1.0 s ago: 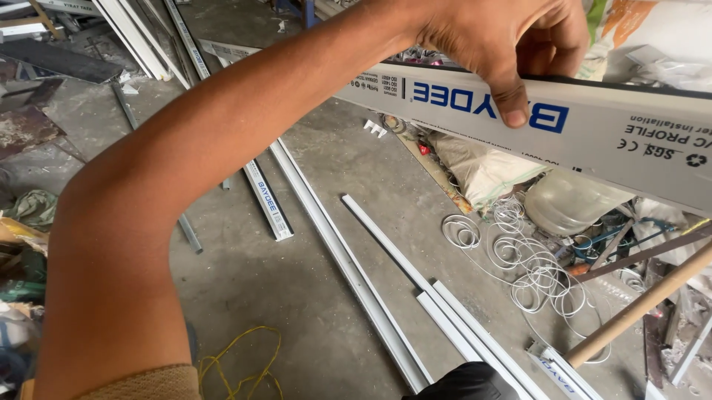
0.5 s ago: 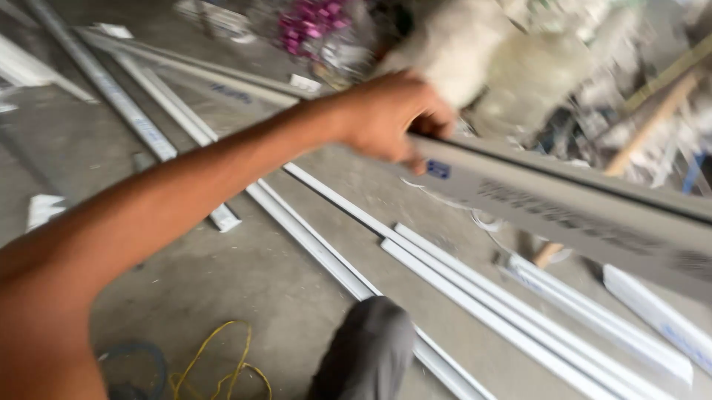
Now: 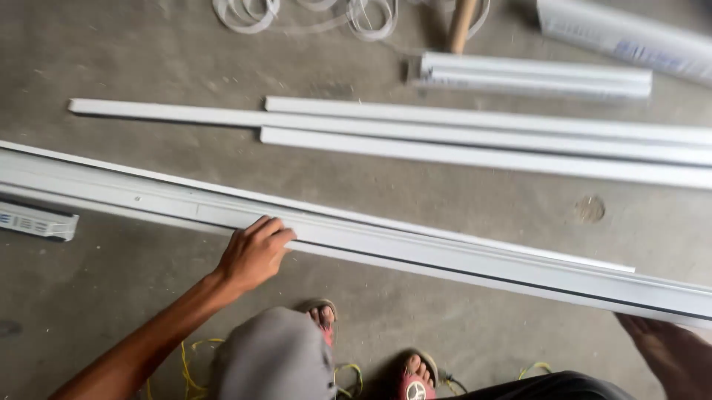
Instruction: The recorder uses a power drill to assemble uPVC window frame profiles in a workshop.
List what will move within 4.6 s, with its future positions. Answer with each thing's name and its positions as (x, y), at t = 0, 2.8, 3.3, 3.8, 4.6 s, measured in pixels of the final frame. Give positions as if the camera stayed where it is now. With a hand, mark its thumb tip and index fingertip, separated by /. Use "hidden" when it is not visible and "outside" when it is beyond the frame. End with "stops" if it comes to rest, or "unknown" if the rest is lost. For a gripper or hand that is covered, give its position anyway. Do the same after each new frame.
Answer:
long white uPVC profile: (278, 228) (338, 310) stops
left hand: (286, 250)/(291, 238) outside outside (147, 342)/(136, 343) (65, 323)/(69, 325)

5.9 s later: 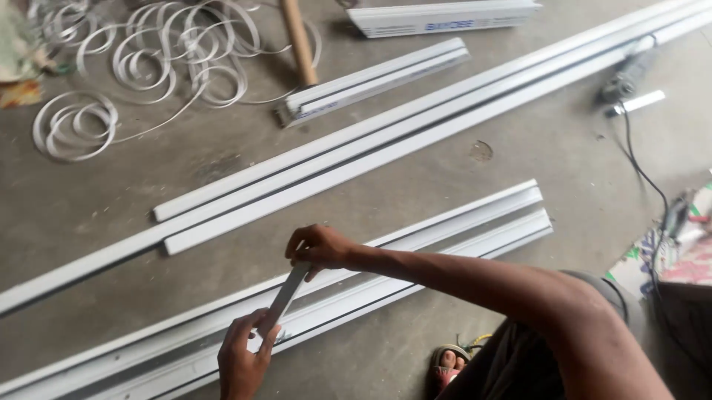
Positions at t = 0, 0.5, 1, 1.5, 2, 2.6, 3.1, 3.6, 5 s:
long white uPVC profile: (239, 311) (239, 311) (239, 311) (239, 311) (239, 311) (239, 311) (239, 311) (294, 231) (39, 323)
short grey metal reinforcement bar: (285, 296) (589, 120) (581, 141) (556, 151) (532, 175) (512, 163) hidden hidden hidden
right hand: (293, 256)/(288, 251) (530, 171)/(527, 154) (562, 169)/(565, 162) (560, 169)/(555, 166) (536, 189)/(544, 183) (518, 177)/(522, 175) (507, 174)/(496, 185) (487, 180)/(487, 185) (316, 149)/(312, 145)

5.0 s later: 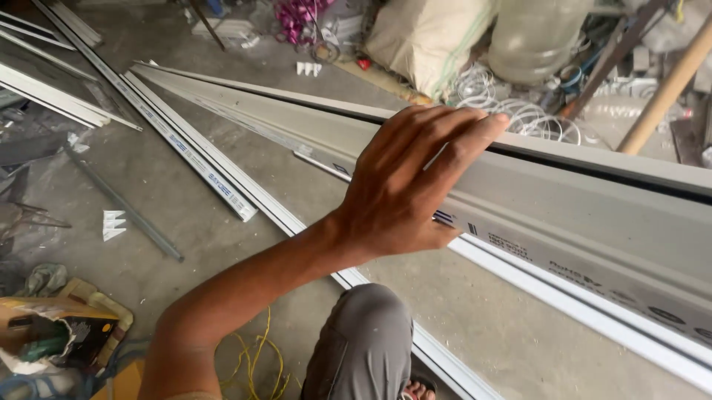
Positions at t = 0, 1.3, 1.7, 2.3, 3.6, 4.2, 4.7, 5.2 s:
long white uPVC profile: (423, 167) (419, 147) (438, 171) (450, 235) (458, 292) (438, 235) stops
left hand: (463, 198)/(499, 122) (461, 172)/(470, 87) (494, 210)/(499, 127) (470, 271)/(497, 229) (499, 314)/(522, 301) outside/(517, 386) (496, 395)/(513, 385) outside

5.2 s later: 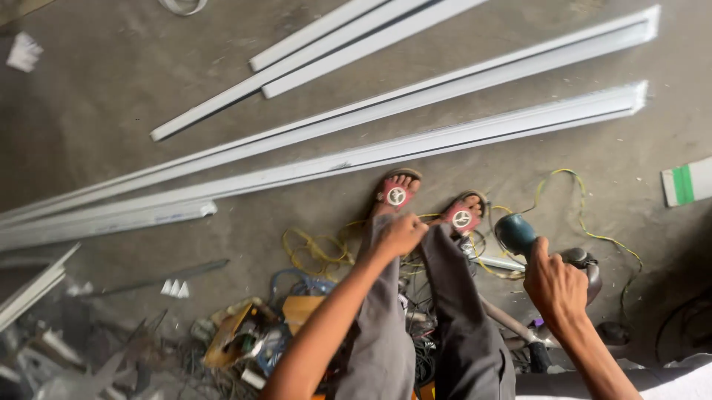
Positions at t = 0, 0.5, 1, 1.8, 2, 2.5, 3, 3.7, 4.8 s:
teal corded power drill: (523, 239) (326, 263) (271, 256) (319, 214) (318, 210) (313, 205) (279, 210) (265, 213) (233, 185)
small metal screw: hidden hidden hidden hidden hidden (298, 131) (286, 185) (282, 184) (269, 154)
left hand: (428, 222)/(420, 220) (323, 223)/(336, 240) (283, 231)/(293, 238) (328, 137)/(328, 140) (331, 139)/(329, 142) (306, 143)/(303, 141) (284, 186)/(288, 182) (277, 182)/(283, 181) (267, 155)/(263, 157)
right hand: (537, 260)/(545, 255) (338, 300)/(340, 284) (259, 280)/(282, 248) (306, 235)/(337, 217) (305, 231)/(336, 211) (302, 227)/(334, 209) (270, 235)/(301, 214) (256, 237)/(284, 222) (239, 213)/(246, 175)

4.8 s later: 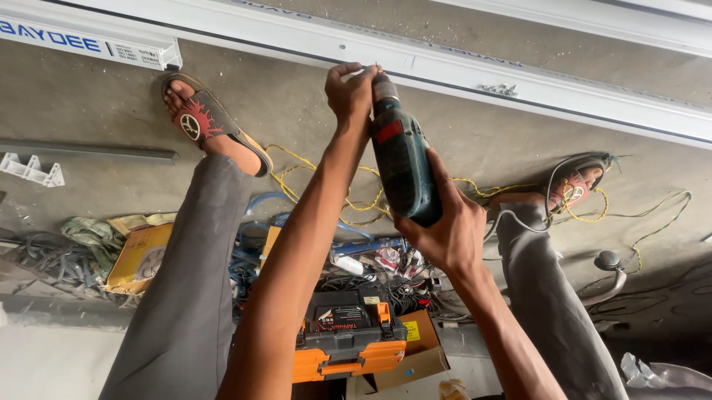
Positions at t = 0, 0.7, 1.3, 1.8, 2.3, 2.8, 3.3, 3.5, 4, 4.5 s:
teal corded power drill: (403, 158) (385, 142) (380, 139) (379, 135) (381, 132) (381, 134) (381, 126) (380, 129) (383, 121) (379, 121)
small metal screw: (376, 68) (369, 70) (369, 64) (370, 64) (369, 47) (375, 53) (375, 53) (373, 56) (373, 44) (371, 46)
left hand: (374, 69)/(357, 67) (365, 79)/(361, 52) (359, 74)/(358, 49) (359, 73)/(357, 51) (388, 91)/(375, 102) (389, 97)/(394, 120) (386, 93)/(393, 112) (384, 92)/(393, 111) (385, 86)/(392, 101) (380, 83)/(389, 102)
right hand: (401, 214)/(437, 146) (377, 189)/(412, 127) (373, 187)/(407, 123) (374, 183)/(408, 120) (364, 167)/(402, 104) (366, 157)/(395, 104) (366, 150)/(391, 103) (366, 150)/(389, 103) (370, 150)/(390, 99) (373, 149)/(389, 99)

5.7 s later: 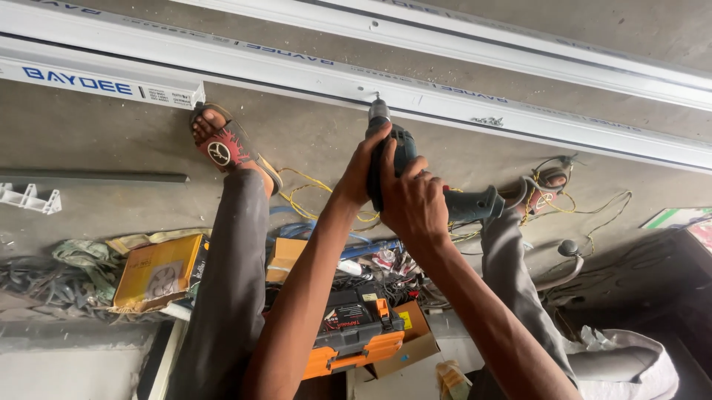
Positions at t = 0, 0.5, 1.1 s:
teal corded power drill: (390, 163) (414, 240) (470, 275)
left hand: (385, 122)/(397, 138) (385, 141)/(376, 147) (449, 106)/(447, 109)
right hand: (384, 184)/(398, 137) (414, 274)/(442, 216) (467, 316)/(490, 256)

